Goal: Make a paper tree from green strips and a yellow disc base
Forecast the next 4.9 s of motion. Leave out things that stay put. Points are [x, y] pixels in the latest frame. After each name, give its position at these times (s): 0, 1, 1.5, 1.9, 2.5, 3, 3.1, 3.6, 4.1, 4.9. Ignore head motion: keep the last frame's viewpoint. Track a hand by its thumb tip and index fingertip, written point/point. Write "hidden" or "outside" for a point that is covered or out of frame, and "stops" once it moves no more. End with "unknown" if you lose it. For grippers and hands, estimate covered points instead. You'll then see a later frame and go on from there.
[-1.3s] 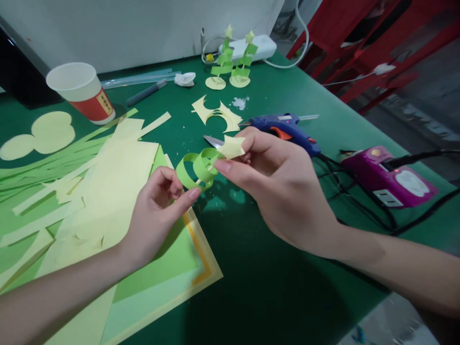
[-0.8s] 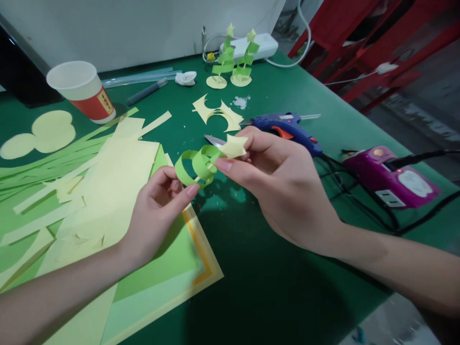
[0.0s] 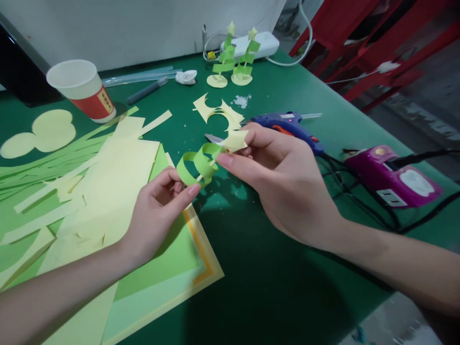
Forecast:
green paper spiral tree with yellow star: [206, 161] [208, 165] [206, 173] [201, 173] [198, 177] [239, 115] [232, 118] [234, 123] [235, 123] [258, 128]
yellow paper disc: [18, 145] [18, 145] [18, 145] [18, 145] [18, 145] [18, 145] [15, 146] [5, 151] outside [216, 217]
left hand: [198, 187]/[192, 191] [187, 199]/[189, 166] [201, 201]/[196, 200] [200, 197]/[195, 199] [198, 198]/[195, 205] [102, 145]/[118, 168] [10, 115]/[19, 112] [9, 157]/[12, 148] outside [239, 250]/[215, 228]
right hand: [214, 158]/[233, 163] [226, 157]/[227, 159] [219, 170]/[229, 172] [216, 172]/[227, 176] [207, 170]/[219, 174] [257, 107]/[270, 112] [255, 107]/[262, 114] [252, 117]/[261, 125] [255, 115]/[268, 121] [273, 87]/[304, 116]

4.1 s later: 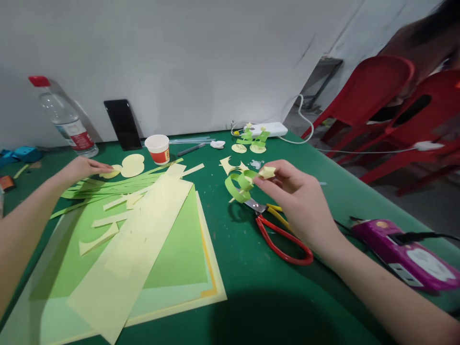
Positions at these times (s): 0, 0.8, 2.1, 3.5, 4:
green paper spiral tree with yellow star: [244, 182] [256, 187] [230, 229] [240, 214] [236, 218]
yellow paper disc: [110, 172] [230, 240] stops
left hand: [112, 168]/[108, 166] [244, 270]/[229, 251] [208, 220]/[210, 225] [237, 224]/[230, 197] [238, 222]/[236, 220]
right hand: [254, 181]/[261, 184] [262, 170]/[278, 185] [240, 230]/[237, 233] [242, 215]/[248, 219] [242, 219]/[241, 222]

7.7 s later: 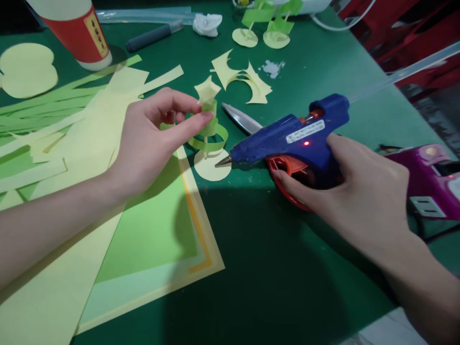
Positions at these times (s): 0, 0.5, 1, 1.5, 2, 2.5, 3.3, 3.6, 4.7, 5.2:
green paper spiral tree with yellow star: [208, 123] [207, 123] [209, 125] [209, 126] [208, 126] [207, 125] [209, 121] [237, 130] [221, 137] [223, 137]
blue hot glue gun: [300, 139] [302, 141] [300, 141] [303, 141] hidden hidden [359, 67] [329, 91] [363, 94] [363, 94]
left hand: [212, 122]/[210, 119] [214, 120]/[211, 122] [215, 118]/[212, 124] [215, 119]/[214, 124] [214, 124]/[211, 125] [211, 121]/[204, 124] [206, 113]/[199, 112] [225, 129]/[228, 122] [225, 138]/[233, 139] [226, 142]/[236, 141]
right hand: [274, 171]/[294, 156] [283, 171]/[336, 181] [288, 171]/[341, 181] [290, 171]/[340, 183] unknown

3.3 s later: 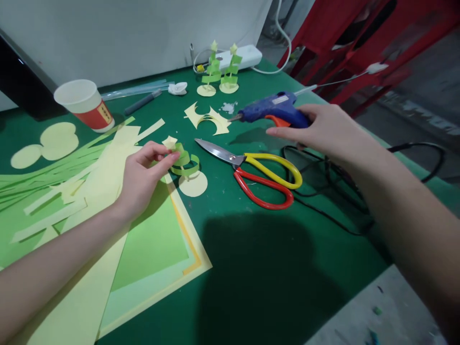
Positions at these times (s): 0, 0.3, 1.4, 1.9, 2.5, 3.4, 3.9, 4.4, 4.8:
green paper spiral tree with yellow star: [182, 160] [197, 165] [194, 168] [195, 167] stops
blue hot glue gun: [277, 109] [273, 120] [274, 125] stops
left hand: [179, 156]/[175, 156] [190, 165]/[189, 162] [194, 169]/[196, 171] [196, 171]/[199, 171] [198, 173]/[200, 174] [198, 172]/[199, 178] [197, 175]/[197, 173] [196, 174]/[193, 177] [196, 174]/[195, 177]
right hand: [266, 133]/[284, 134] [265, 135]/[280, 134] [208, 173]/[205, 179] [210, 172]/[203, 177] [211, 172]/[202, 177] [211, 172]/[202, 175] [213, 171]/[203, 176] [216, 171]/[206, 175] [223, 168]/[209, 172]

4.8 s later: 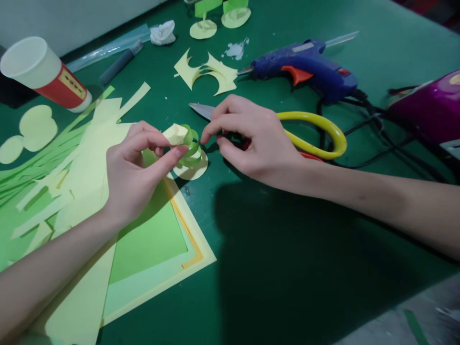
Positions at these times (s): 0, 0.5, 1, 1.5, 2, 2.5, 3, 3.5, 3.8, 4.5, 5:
green paper spiral tree with yellow star: [186, 146] [187, 146] [189, 147] [188, 148] [186, 147] [184, 147] [176, 148] [173, 145] [175, 145] [174, 147] [179, 148]
left hand: [185, 153]/[181, 157] [185, 154]/[182, 157] [185, 153]/[182, 155] [187, 151]/[182, 157] [186, 151]/[181, 157] [184, 149]/[179, 156] [177, 151]/[172, 159] [177, 151]/[172, 161] [177, 149]/[175, 159] stops
right hand: [223, 140]/[203, 148] [224, 138]/[207, 152] [222, 143]/[208, 143] [216, 138]/[209, 144] [217, 150]/[195, 133] [203, 133]/[195, 121] [161, 149]/[165, 137] [162, 142]/[173, 142] [163, 139]/[173, 140] [161, 147]/[170, 138] [188, 117]/[179, 132]

